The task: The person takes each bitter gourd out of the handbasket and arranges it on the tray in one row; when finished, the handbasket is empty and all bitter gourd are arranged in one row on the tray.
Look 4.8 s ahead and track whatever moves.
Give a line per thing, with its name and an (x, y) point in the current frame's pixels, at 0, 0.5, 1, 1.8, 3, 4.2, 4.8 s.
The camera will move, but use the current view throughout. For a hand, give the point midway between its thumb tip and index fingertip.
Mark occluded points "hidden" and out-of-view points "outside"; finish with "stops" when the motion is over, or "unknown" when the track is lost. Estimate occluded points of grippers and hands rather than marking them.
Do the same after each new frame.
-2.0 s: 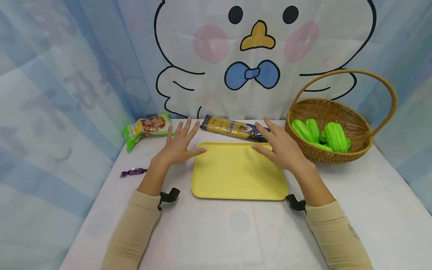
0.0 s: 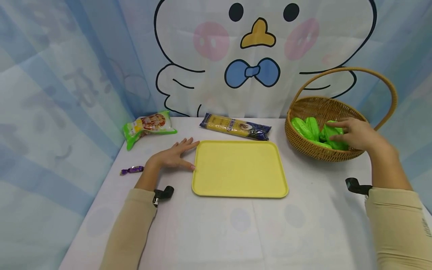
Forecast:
green bitter gourd: (334, 135) (332, 126) (311, 117) (262, 131) (216, 155) (205, 161) (202, 160)
right hand: (328, 130) (325, 117) (310, 111) (262, 129) (216, 147) (205, 152) (205, 151)

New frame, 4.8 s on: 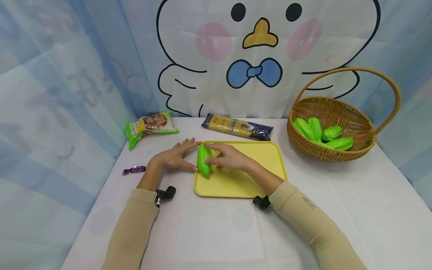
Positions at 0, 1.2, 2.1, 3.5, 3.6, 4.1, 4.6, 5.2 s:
right hand: (206, 151) (248, 129) (284, 114) (319, 111) (320, 113) (323, 122) (322, 128) (325, 129)

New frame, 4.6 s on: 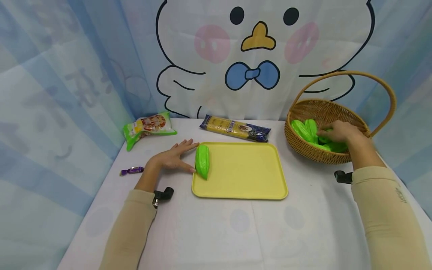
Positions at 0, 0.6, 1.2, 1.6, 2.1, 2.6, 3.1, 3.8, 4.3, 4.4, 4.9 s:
green bitter gourd: (325, 137) (327, 132) (326, 125) (322, 118) (303, 116) (282, 121) (263, 129) (232, 146) (223, 159) stops
right hand: (318, 130) (322, 130) (321, 123) (318, 119) (303, 120) (282, 126) (264, 134) (232, 151) (222, 162) stops

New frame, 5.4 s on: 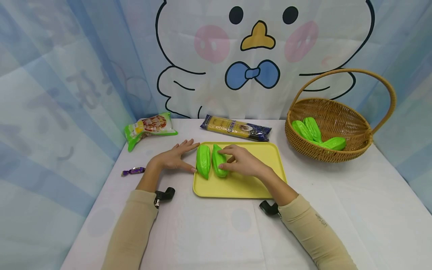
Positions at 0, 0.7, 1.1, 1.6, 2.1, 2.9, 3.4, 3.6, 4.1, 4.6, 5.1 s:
right hand: (220, 158) (219, 159) (219, 160) (222, 156) (247, 129) (288, 109) (301, 103) (302, 104) (302, 109) (299, 119) (298, 124)

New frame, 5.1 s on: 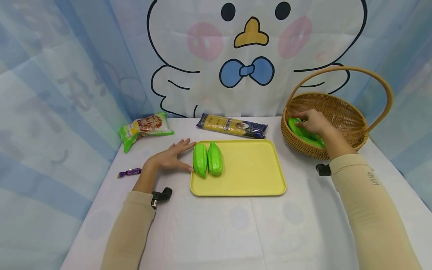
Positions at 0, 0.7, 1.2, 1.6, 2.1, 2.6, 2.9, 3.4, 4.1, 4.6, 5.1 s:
green bitter gourd: (297, 127) (299, 126) (302, 122) (303, 120) (302, 117) (296, 107) (279, 112) (265, 122) (245, 136) (234, 143) (230, 154)
right hand: (294, 120) (294, 118) (296, 110) (298, 106) (299, 104) (294, 99) (281, 103) (264, 115) (243, 129) (233, 137) (227, 148)

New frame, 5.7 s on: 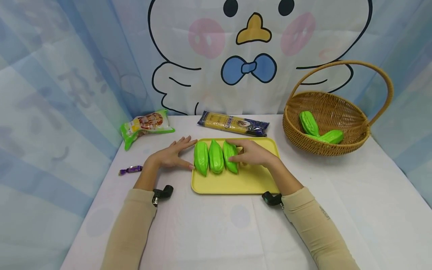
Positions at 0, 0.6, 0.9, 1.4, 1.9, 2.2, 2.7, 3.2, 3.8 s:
right hand: (228, 149) (227, 150) (227, 150) (227, 151) (232, 143) (243, 128) (264, 111) (284, 104) (303, 100)

